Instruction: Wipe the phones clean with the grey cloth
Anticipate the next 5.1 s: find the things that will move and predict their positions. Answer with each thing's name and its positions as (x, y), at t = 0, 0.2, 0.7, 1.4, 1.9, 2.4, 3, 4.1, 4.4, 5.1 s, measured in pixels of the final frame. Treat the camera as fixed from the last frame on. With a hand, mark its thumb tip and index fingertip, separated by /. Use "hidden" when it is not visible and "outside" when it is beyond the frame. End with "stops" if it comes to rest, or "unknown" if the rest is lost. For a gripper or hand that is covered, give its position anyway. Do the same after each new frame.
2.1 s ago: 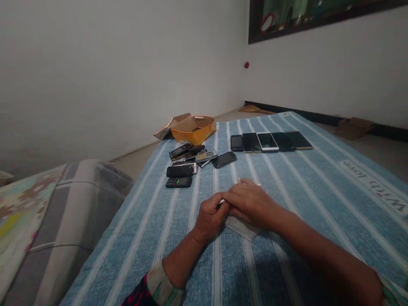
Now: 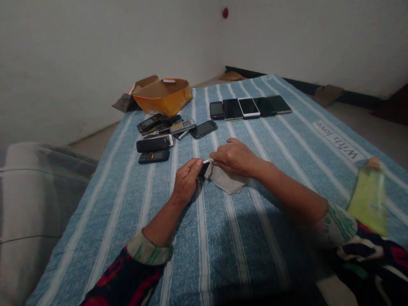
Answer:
grey cloth: (225, 177) (238, 173) (223, 181) (224, 182) (224, 184) (226, 184) (222, 185) (224, 181) (237, 175) (222, 181)
right hand: (214, 162)/(215, 162) (224, 158)/(226, 162) (207, 165)/(210, 164) (209, 165)/(213, 166) (209, 167)/(214, 167) (210, 167)/(216, 167) (206, 169)/(210, 168) (209, 165)/(213, 167) (223, 158)/(228, 162) (207, 165)/(210, 166)

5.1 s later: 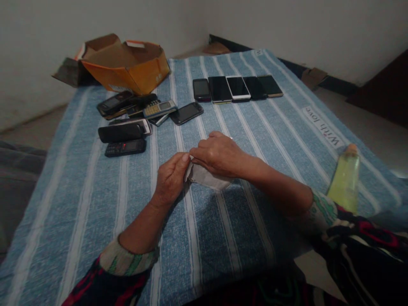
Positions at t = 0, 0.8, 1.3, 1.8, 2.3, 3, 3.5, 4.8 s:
white smartphone: (207, 160) (203, 155) (199, 154) (196, 151) (195, 153) (194, 151) (188, 152) (185, 151)
grey cloth: (210, 174) (232, 160) (231, 158) (225, 155) (214, 166) (224, 146) (210, 150) (202, 152)
left hand: (189, 155)/(195, 165) (184, 150)/(186, 157) (179, 147)/(185, 155) (177, 152)/(185, 155) (183, 153)/(191, 158) (173, 152)/(183, 157) (171, 150)/(179, 157) (171, 153)/(184, 154)
right hand: (192, 158)/(195, 158) (221, 142)/(217, 146) (218, 141)/(215, 140) (212, 133)/(209, 134) (198, 146)/(198, 148) (222, 113)/(216, 118) (210, 120)/(202, 125) (204, 123)/(196, 125)

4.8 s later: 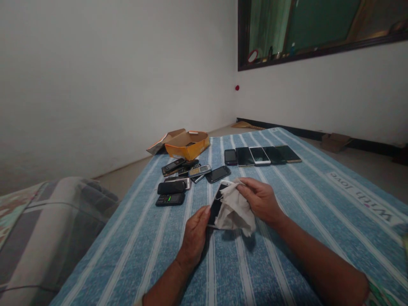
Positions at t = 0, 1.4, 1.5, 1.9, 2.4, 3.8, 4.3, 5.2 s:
white smartphone: (221, 206) hidden hidden (227, 201) (224, 200) (232, 216) (238, 212) (245, 215)
grey cloth: (235, 209) (231, 227) (233, 226) (243, 211) (244, 201) (238, 233) (252, 228) (246, 236)
right hand: (238, 186)/(231, 186) (228, 198)/(220, 196) (229, 197)/(221, 197) (238, 184)/(231, 184) (238, 185)/(235, 186) (231, 212)/(231, 215) (242, 210)/(239, 213) (234, 211)/(227, 206)

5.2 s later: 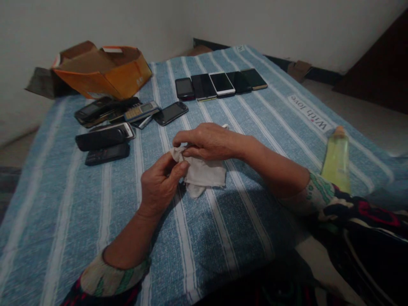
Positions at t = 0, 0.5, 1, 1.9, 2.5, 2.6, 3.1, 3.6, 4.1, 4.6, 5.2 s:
white smartphone: (200, 154) (199, 154) (199, 154) (195, 154) (192, 155) (191, 156) (194, 154) (191, 154) (190, 154) (195, 154) (200, 156)
grey cloth: (203, 173) (200, 175) (200, 175) (198, 175) (205, 166) (208, 163) (196, 177) (211, 161) (209, 159) (197, 176) (196, 183)
left hand: (186, 161)/(186, 153) (180, 158)/(183, 166) (178, 158)/(184, 161) (173, 162)/(183, 159) (172, 164)/(182, 163) (172, 164)/(182, 163) (173, 164)/(183, 159) (173, 163)/(182, 161) (172, 162)/(181, 161) (172, 164)/(181, 161) (178, 170)/(175, 151)
right hand: (184, 152)/(176, 150) (178, 154)/(180, 154) (182, 156)/(181, 160) (182, 156)/(181, 160) (194, 150)/(189, 155) (200, 144)/(195, 151) (180, 159)/(176, 162) (203, 141)/(197, 148) (200, 142)/(197, 149) (181, 162)/(183, 161) (182, 169)/(175, 168)

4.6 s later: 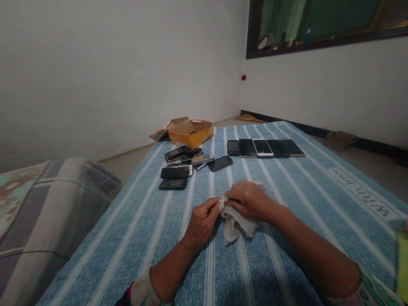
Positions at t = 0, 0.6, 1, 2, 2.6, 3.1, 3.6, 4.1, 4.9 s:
grey cloth: (237, 221) (235, 229) (236, 226) (238, 227) (239, 229) (241, 230) (241, 228) (236, 226) (249, 214)
left hand: (223, 204)/(228, 203) (226, 211)/(225, 193) (225, 207)/(226, 192) (224, 209)/(229, 205) (224, 211)/(219, 216) (226, 212)/(231, 219) (224, 210)/(219, 204) (221, 206)/(221, 213) (223, 205)/(226, 209)
right hand: (227, 203)/(228, 203) (226, 210)/(220, 208) (229, 205)/(223, 199) (230, 209)/(234, 206) (233, 211)/(230, 211) (236, 211)/(232, 212) (234, 210)/(233, 212) (234, 209)/(229, 209) (246, 200)/(246, 205)

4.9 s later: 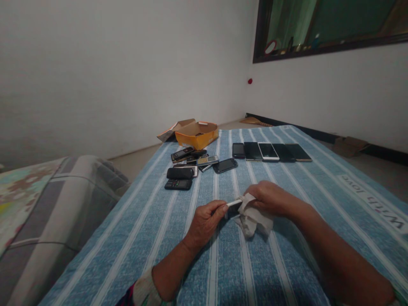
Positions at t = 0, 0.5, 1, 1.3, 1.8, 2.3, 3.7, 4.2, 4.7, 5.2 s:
grey cloth: (254, 218) (243, 225) (259, 215) (257, 216) (243, 226) (254, 218) (245, 230) (245, 230) (245, 229) (257, 218)
right hand: (251, 203)/(250, 208) (238, 206)/(238, 210) (257, 199)/(259, 205) (255, 201)/(256, 208) (238, 207)/(237, 211) (252, 203)/(252, 210) (240, 212)/(236, 215) (240, 212)/(237, 215) (240, 212)/(236, 214) (257, 205)/(252, 211)

